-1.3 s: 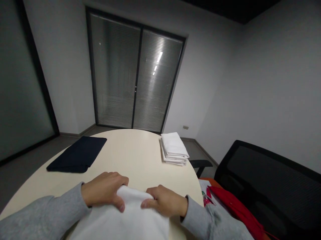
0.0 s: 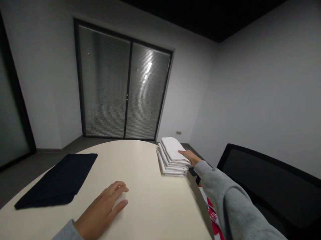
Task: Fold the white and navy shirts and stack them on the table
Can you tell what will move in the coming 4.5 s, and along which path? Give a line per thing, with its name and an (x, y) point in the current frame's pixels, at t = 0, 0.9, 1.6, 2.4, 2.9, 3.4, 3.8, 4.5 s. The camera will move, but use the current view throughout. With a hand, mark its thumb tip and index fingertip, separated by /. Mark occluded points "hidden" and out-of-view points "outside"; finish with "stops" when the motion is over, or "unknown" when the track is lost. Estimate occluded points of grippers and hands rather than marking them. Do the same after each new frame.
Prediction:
navy button-up shirt: (60, 179) (68, 172) (109, 185) (117, 217) (120, 205) (126, 195) (124, 195) (122, 192)
left hand: (125, 199)/(131, 190) (79, 184)/(76, 173) (100, 178)/(95, 171) unknown
right hand: (179, 149)/(180, 149) (140, 182)/(137, 182) (140, 183)/(140, 171) (157, 206)/(150, 199) (138, 207)/(135, 188) (138, 202)/(140, 177) (138, 199)/(138, 179) (138, 198)/(140, 178)

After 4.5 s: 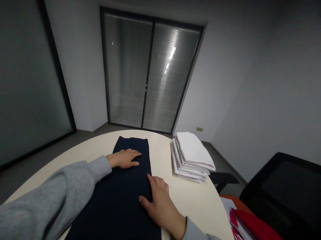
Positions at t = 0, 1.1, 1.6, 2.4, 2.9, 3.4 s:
navy button-up shirt: (125, 187) (124, 193) (125, 199) (117, 198) (118, 194) (125, 179)
left hand: (138, 163)/(142, 154) (129, 185)/(133, 164) (126, 184)/(132, 173) (127, 172)/(130, 159) (121, 171)/(126, 160) (138, 148)/(136, 142)

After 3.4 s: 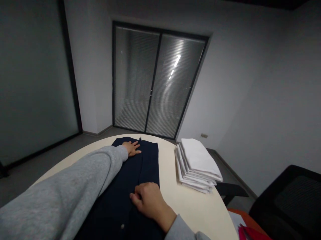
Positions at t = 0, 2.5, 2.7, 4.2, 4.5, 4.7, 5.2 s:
navy button-up shirt: (129, 183) (121, 227) (111, 230) (128, 216) (129, 210) (128, 212) (131, 211)
left hand: (142, 152)/(141, 146) (79, 215)/(95, 192) (28, 191)/(46, 174) unknown
right hand: (132, 196)/(138, 199) outside outside outside/(222, 234) outside outside outside

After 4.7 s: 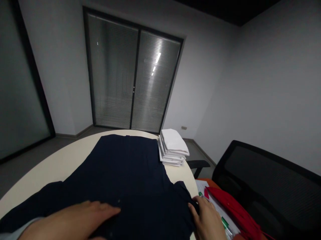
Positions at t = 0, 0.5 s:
navy button-up shirt: (120, 189) (123, 182)
left hand: outside/(122, 211) (169, 213)/(173, 201)
right hand: (190, 202)/(191, 201) (178, 207)/(176, 189)

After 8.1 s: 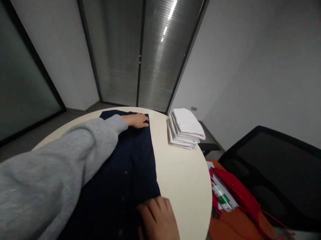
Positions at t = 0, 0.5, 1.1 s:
navy button-up shirt: (120, 170) (109, 191) (105, 186)
left hand: (148, 127)/(149, 123) outside outside/(103, 222)

